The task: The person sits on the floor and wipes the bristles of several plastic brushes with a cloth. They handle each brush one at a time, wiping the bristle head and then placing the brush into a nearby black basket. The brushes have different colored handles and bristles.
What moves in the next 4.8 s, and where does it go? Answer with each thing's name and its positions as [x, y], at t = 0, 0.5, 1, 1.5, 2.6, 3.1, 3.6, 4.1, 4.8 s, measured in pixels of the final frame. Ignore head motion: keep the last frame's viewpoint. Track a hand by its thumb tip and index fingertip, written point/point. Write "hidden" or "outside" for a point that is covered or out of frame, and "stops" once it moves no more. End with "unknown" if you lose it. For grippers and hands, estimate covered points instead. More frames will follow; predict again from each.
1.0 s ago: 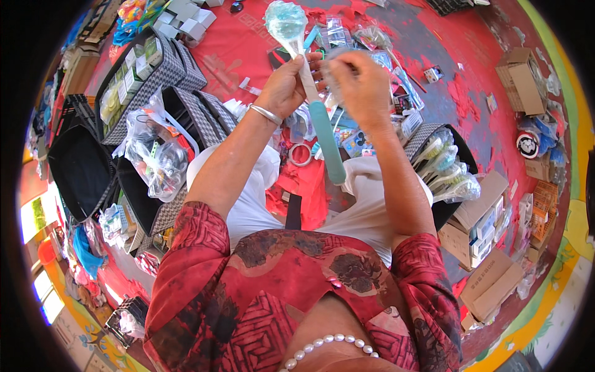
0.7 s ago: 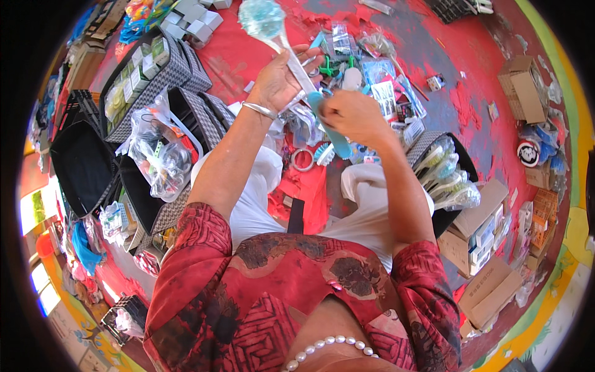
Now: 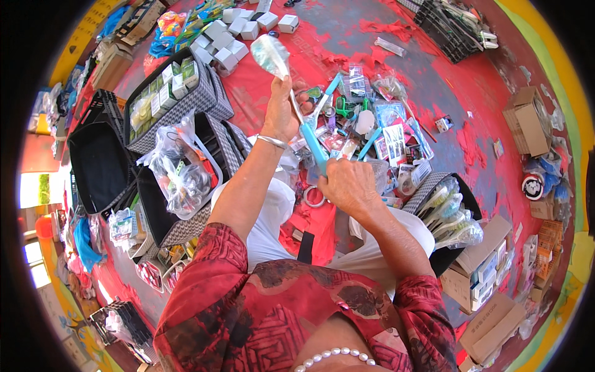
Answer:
white bath brush with teal handle: [298, 113] [318, 130] [332, 144] [308, 125] [353, 158] [335, 152] [336, 138] [328, 133] [336, 113]
grey-brown wiping cloth: [327, 173] [374, 136] [340, 122] [317, 149] [429, 123] [367, 118] [442, 114] [420, 114] [400, 136]
left hand: [287, 77]/[296, 77] [312, 89]/[322, 81] [318, 88]/[351, 93] [291, 81]/[304, 80] [371, 153]/[375, 161] [335, 112]/[341, 136] [354, 139]/[351, 130] [341, 131]/[339, 125] [337, 98]/[341, 113]
right hand: [324, 177]/[335, 176] [376, 111]/[378, 120] [326, 138]/[335, 132] [319, 156]/[327, 153] [440, 103]/[444, 102] [354, 122]/[363, 120] [445, 105]/[447, 106] [423, 108]/[425, 108] [409, 106]/[405, 107]

